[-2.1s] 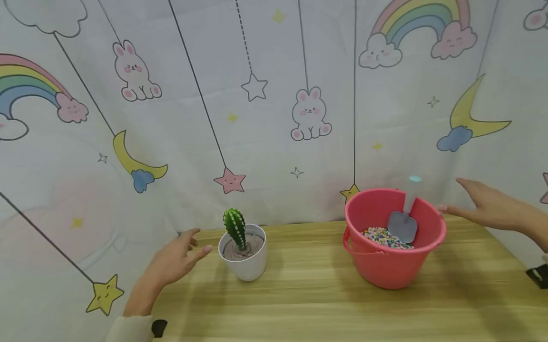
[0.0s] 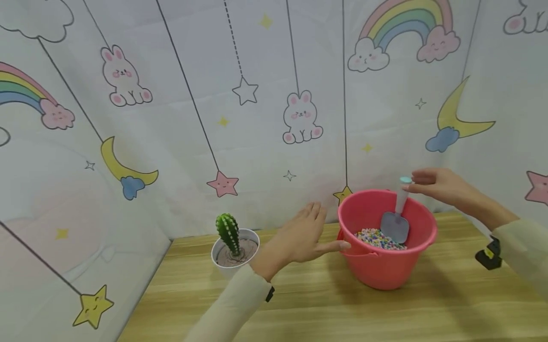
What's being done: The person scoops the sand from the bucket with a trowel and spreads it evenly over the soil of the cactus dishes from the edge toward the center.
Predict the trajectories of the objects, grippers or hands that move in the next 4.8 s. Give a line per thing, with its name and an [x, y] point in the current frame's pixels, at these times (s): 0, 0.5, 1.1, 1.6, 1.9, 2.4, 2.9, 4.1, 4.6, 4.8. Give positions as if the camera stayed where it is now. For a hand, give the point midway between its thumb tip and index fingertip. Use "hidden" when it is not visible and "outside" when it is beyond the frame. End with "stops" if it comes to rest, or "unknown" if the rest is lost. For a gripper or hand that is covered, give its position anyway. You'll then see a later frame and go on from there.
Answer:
light blue plastic trowel: [398, 216] [398, 216] [398, 214] [398, 214] [397, 211] [383, 207] [369, 207] [373, 209] stops
left hand: [331, 223] [345, 219] [350, 218] stops
right hand: [401, 180] [398, 182] [393, 183] [388, 190] [389, 188] [369, 188] [355, 188] [360, 193] stops

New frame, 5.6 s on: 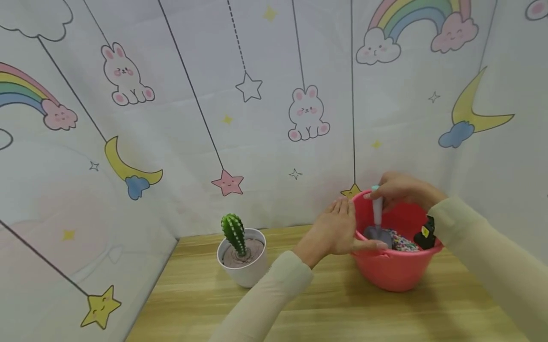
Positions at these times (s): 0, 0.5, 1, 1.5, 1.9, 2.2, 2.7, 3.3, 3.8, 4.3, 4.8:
light blue plastic trowel: [378, 222] [378, 223] [378, 224] [380, 223] [384, 223] [387, 219] [394, 210] [400, 200] [405, 201] stops
right hand: [363, 199] [362, 200] [364, 200] [366, 198] [374, 194] [382, 190] [397, 182] [412, 174] [419, 173] stops

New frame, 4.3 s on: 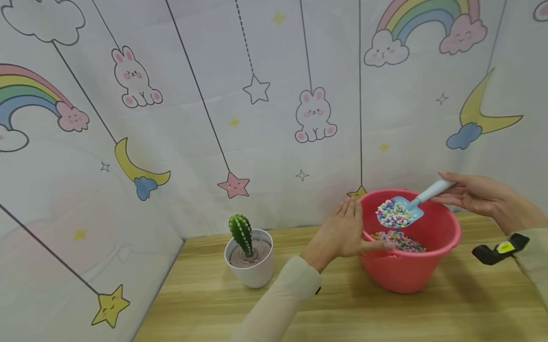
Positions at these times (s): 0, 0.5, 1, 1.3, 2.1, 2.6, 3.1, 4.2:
light blue plastic trowel: [413, 203] [412, 204] [410, 204] [412, 204] [413, 200] [403, 194] [394, 190] [369, 190]
left hand: [369, 220] [367, 217] [343, 218] [326, 218] [264, 217] [236, 225] [231, 235] [235, 244]
right hand: [427, 176] [427, 177] [426, 177] [427, 178] [429, 174] [419, 169] [410, 165] [380, 166]

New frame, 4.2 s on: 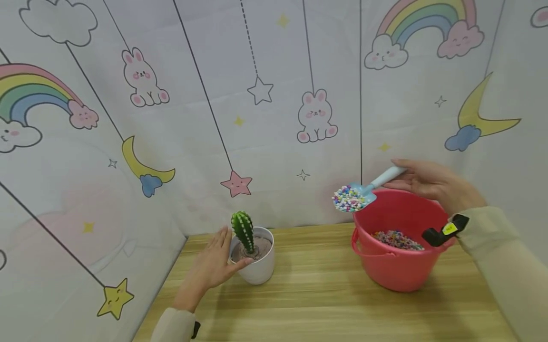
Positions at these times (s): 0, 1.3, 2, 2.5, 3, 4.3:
light blue plastic trowel: [368, 189] [326, 194] [307, 201] [294, 207] [285, 215] [281, 221]
right hand: [379, 166] [340, 171] [320, 177] [307, 182] [297, 190] [290, 193]

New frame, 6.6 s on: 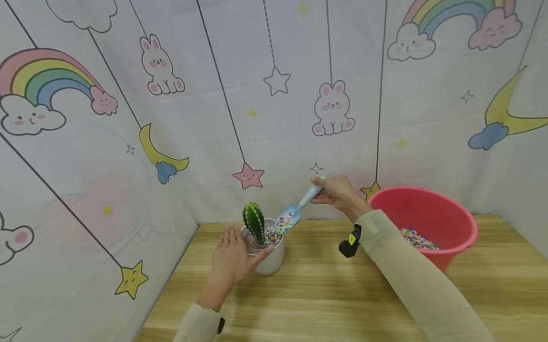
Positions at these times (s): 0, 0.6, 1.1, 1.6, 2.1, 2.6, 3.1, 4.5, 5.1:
light blue plastic trowel: [299, 207] [300, 207] [299, 206] [298, 207] [290, 206] [294, 206] [293, 203] [314, 183] [369, 164]
right hand: [308, 182] [309, 181] [306, 179] [306, 181] [297, 181] [297, 180] [296, 179] [324, 154] [385, 129]

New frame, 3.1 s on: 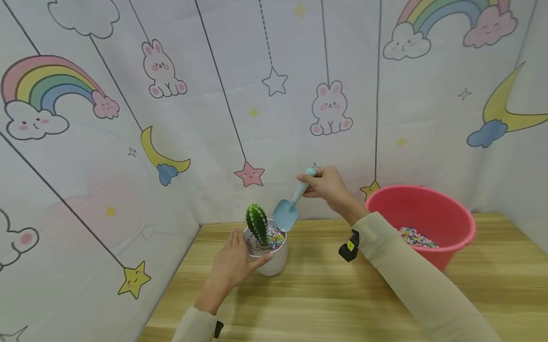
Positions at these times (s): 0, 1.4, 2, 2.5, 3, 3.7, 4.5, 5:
light blue plastic trowel: [292, 202] [313, 182] [366, 163] [411, 170] [416, 185] [407, 199] [398, 215] [395, 219]
left hand: [252, 241] [243, 220] [305, 214] [348, 211] [376, 211] [381, 214] stops
right hand: [294, 179] [322, 154] [381, 128] [417, 135] [408, 154] [393, 174] [386, 190] [381, 195]

